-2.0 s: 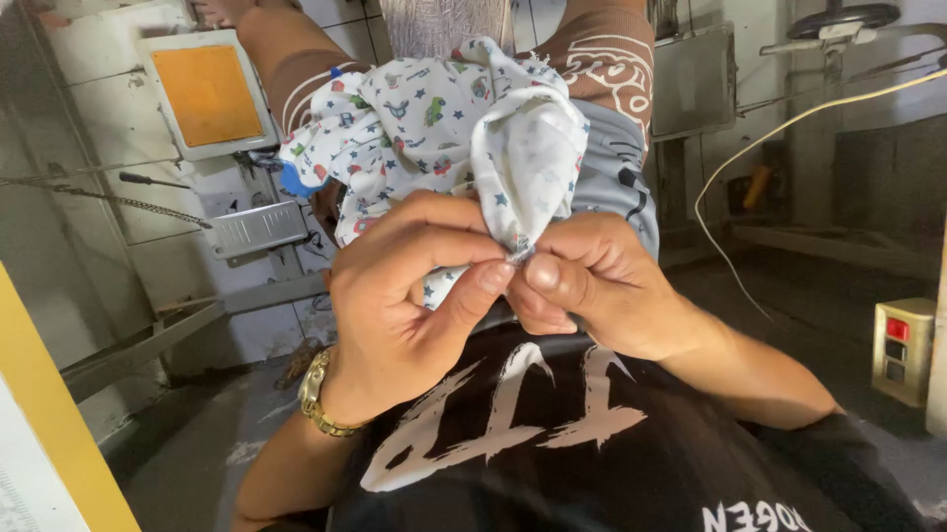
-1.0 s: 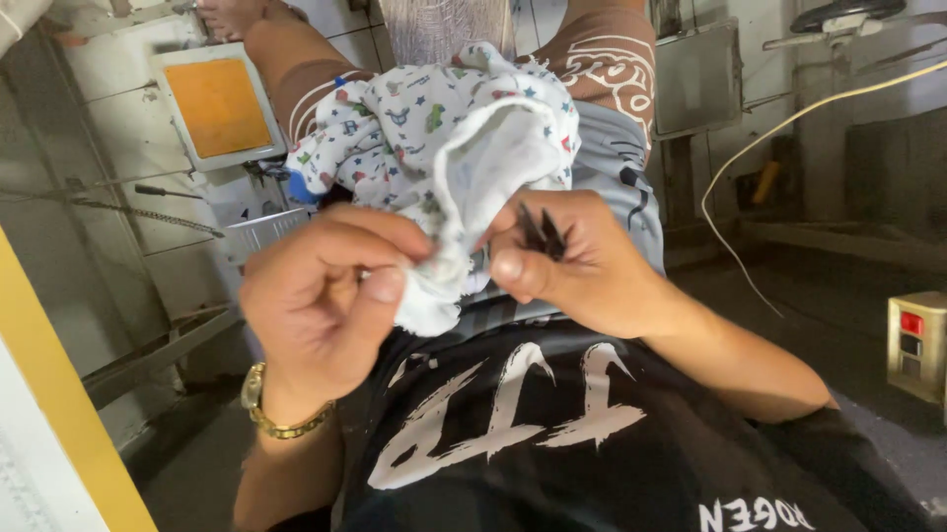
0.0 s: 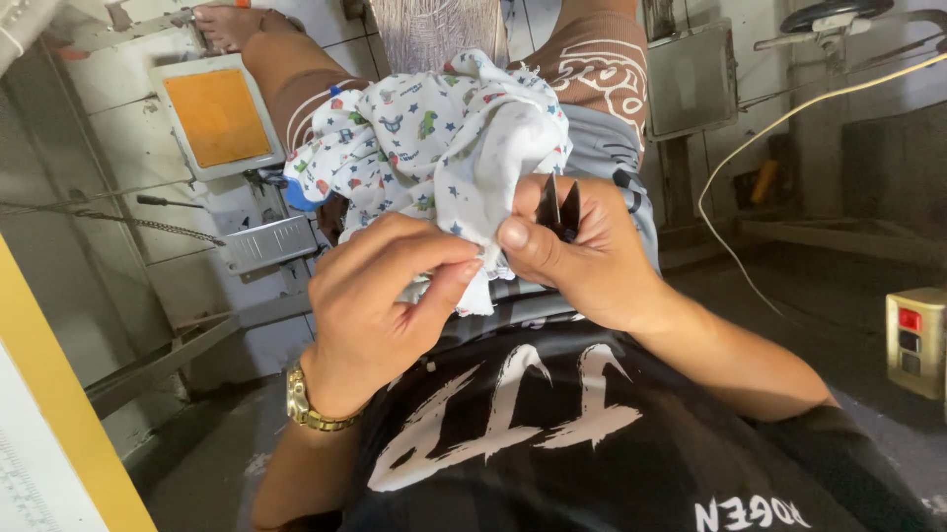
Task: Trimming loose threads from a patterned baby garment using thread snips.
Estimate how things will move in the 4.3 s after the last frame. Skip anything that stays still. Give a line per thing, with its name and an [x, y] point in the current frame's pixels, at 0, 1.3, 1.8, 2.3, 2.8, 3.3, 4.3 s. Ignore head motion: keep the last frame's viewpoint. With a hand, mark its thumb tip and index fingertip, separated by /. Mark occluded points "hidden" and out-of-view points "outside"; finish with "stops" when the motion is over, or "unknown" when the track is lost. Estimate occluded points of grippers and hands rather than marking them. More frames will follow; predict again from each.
white patterned baby garment: [441, 151] [441, 150] [438, 151] [444, 142] [475, 133] [464, 146] [465, 152]
black thread snips: [558, 213] [538, 247] [540, 237] [529, 222] [550, 213] [531, 228] [534, 244]
left hand: [469, 251]/[469, 252] [442, 270]/[449, 195] [458, 223]/[478, 225] [439, 167]/[445, 166] [480, 194]/[481, 204] [442, 176]/[450, 157] [446, 200]/[463, 190]
right hand: [507, 229]/[545, 259] [477, 261]/[499, 270] [473, 249]/[505, 270] [470, 222]/[510, 248] [490, 211]/[526, 240] [474, 221]/[513, 252] [471, 241]/[518, 268]

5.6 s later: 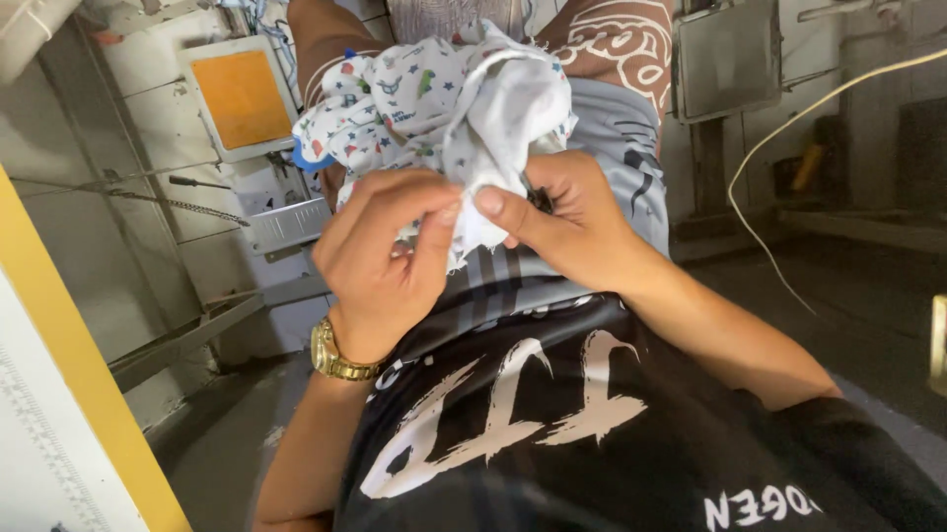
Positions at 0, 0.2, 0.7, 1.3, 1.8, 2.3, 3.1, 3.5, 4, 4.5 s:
white patterned baby garment: [447, 126] [447, 126] [438, 131] [442, 131] [437, 136] [437, 128] [428, 140] [426, 129] [428, 135] [445, 121]
black thread snips: [539, 199] [539, 214] [510, 226] [524, 227] [530, 225] [507, 250] [505, 248] [516, 233] [531, 212] [509, 207]
left hand: [447, 194]/[461, 186] [454, 251]/[439, 187] [438, 206]/[448, 205] [404, 186]/[418, 182] [442, 220]/[452, 212] [414, 177]/[427, 180] [435, 210]/[443, 211] [409, 187]/[421, 183] [447, 206]/[454, 196] [409, 121]/[421, 132]
right hand: [472, 193]/[503, 240] [478, 214]/[461, 212] [446, 232]/[450, 240] [457, 231]/[472, 252] [469, 234]/[458, 228] [461, 247]/[476, 255] [465, 231]/[500, 251] [482, 202]/[503, 228] [476, 213]/[467, 203] [452, 199]/[448, 199]

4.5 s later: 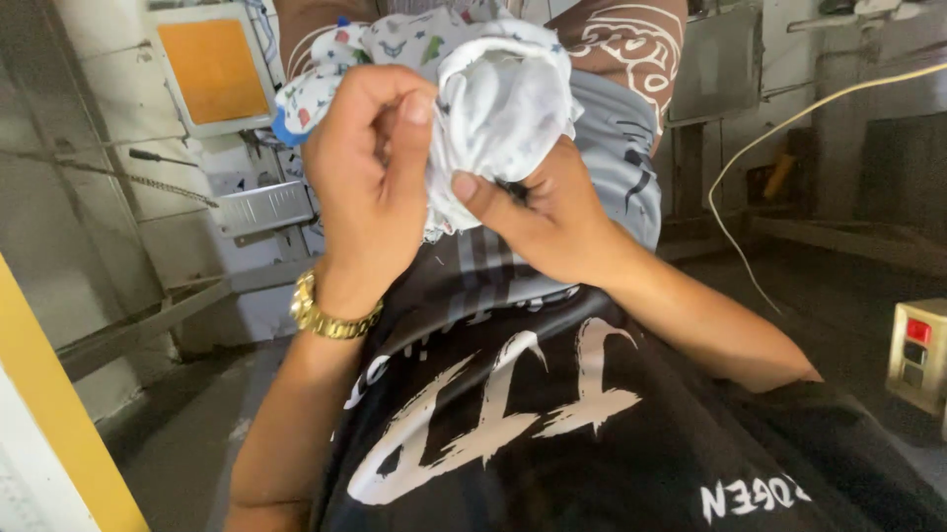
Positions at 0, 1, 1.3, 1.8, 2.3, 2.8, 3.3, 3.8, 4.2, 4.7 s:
white patterned baby garment: [456, 96] [444, 99] [450, 97] [445, 100] [436, 100] [445, 99] [443, 97] [460, 86] [460, 91] [469, 82]
black thread snips: [516, 192] [520, 163] [533, 156] [541, 149] [528, 157] [547, 155] [532, 150] [569, 153] [567, 159] [547, 170]
left hand: [419, 94]/[429, 107] [443, 141]/[450, 153] [434, 106]/[446, 115] [456, 160]/[449, 167] [447, 144]/[448, 158] [466, 156]/[472, 141] [464, 154]/[467, 149] [431, 112]/[449, 112] [494, 175]/[496, 143] [466, 109]/[479, 106]
right hand: [458, 181]/[452, 181] [456, 165]/[474, 171] [461, 164]/[479, 157] [483, 174]/[499, 161] [458, 165]/[477, 174] [475, 176]/[478, 161] [464, 163]/[512, 202] [502, 164]/[522, 186] [502, 168]/[490, 176] [488, 157]/[526, 192]

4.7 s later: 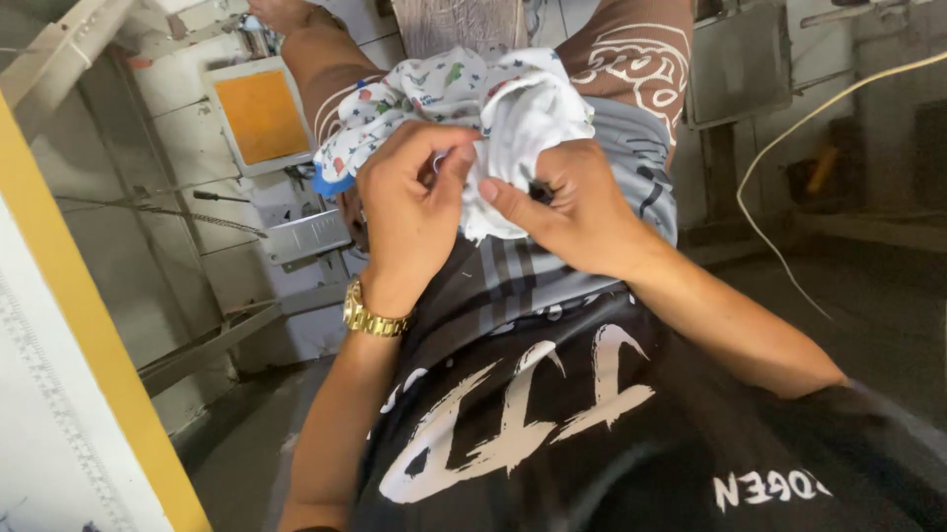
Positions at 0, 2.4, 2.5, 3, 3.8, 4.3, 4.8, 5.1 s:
white patterned baby garment: [466, 118] [547, 58] [518, 62] [528, 135] [495, 220] [465, 237] [432, 223] [368, 211]
black thread snips: [542, 191] hidden outside outside [591, 142] [593, 145] [551, 167] [563, 175]
left hand: [466, 140]/[476, 138] [398, 156]/[386, 113] [347, 188]/[344, 157] [556, 227]/[530, 52] [502, 104]/[516, 84] [478, 124]/[500, 110] [451, 150]/[466, 152] [476, 130]/[482, 132]
right hand: [486, 183]/[524, 211] outside outside outside [483, 161]/[503, 137] [506, 138]/[510, 153] [471, 166]/[490, 190] [497, 172]/[500, 190]

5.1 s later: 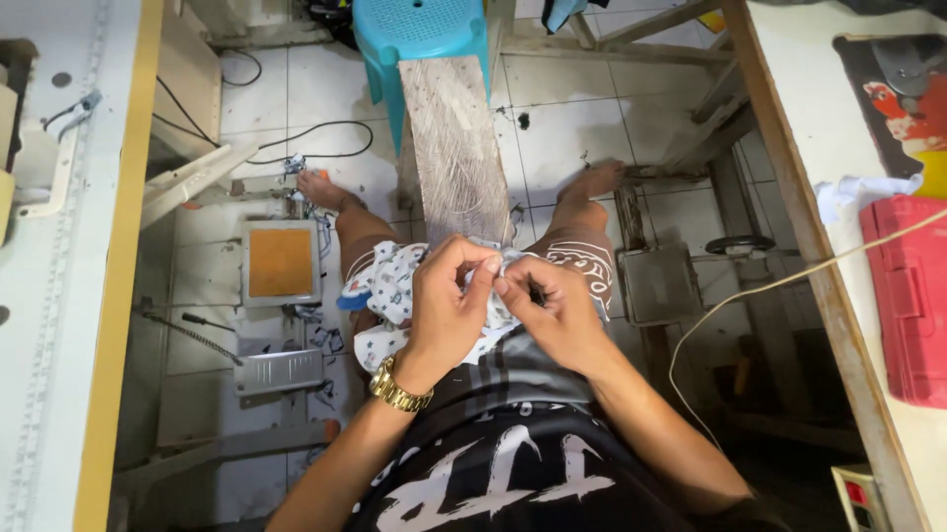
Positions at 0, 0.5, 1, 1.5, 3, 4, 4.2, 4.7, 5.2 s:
white patterned baby garment: [414, 296] [453, 302] [448, 284] [460, 283] [452, 270] [435, 264] [437, 262] [434, 272] [433, 272]
black thread snips: [536, 293] [523, 307] [531, 305] [517, 314] [536, 277] [498, 306] [501, 314] [501, 319] [512, 315]
left hand: [490, 258]/[492, 260] [486, 279]/[503, 266] [478, 288]/[490, 280] [473, 296]/[491, 281] [465, 306]/[471, 286] [447, 300]/[457, 289] [450, 293]/[462, 295] [453, 302]/[460, 298] [469, 321]/[460, 283]
right hand: [497, 286]/[497, 297] [486, 295]/[494, 312] [496, 297]/[502, 315] [477, 310]/[487, 326] [497, 296]/[495, 288] [459, 312]/[469, 329] [468, 312]/[478, 329] [469, 314]/[494, 330] [476, 318]/[482, 330]

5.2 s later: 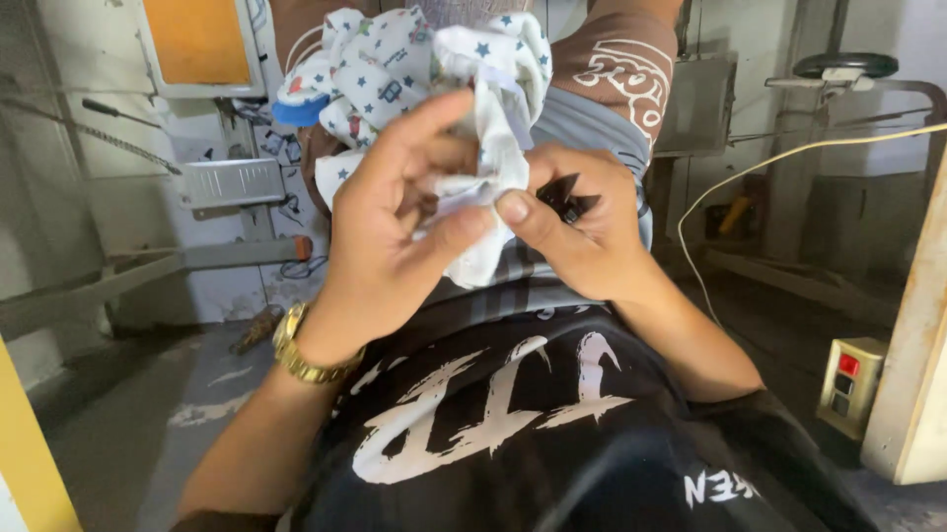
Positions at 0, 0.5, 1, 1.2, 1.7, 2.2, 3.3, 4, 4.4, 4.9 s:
white patterned baby garment: [429, 103] [414, 119] [430, 114] [430, 115] [439, 113] [437, 112] [444, 116] [458, 112] [456, 114] [452, 117]
black thread snips: [565, 201] [566, 272] [533, 271] [538, 269] [542, 268] [542, 276] [586, 267] [572, 292] stops
left hand: [491, 206]/[479, 131] [477, 220]/[475, 201] [489, 236]/[484, 232] [494, 238]/[489, 231] [495, 236]/[487, 240] [498, 242]/[501, 248] [522, 258]/[523, 248] [526, 250]/[525, 263] [528, 256]/[524, 258] [522, 258]/[524, 249]
right hand: [505, 204]/[508, 216] [581, 264]/[506, 260] [535, 227]/[499, 302] [538, 226]/[506, 301] [550, 231]/[498, 292] [550, 241]/[496, 297] [599, 249]/[567, 308] [571, 252]/[523, 310] [574, 257]/[524, 315] [579, 252]/[536, 313]

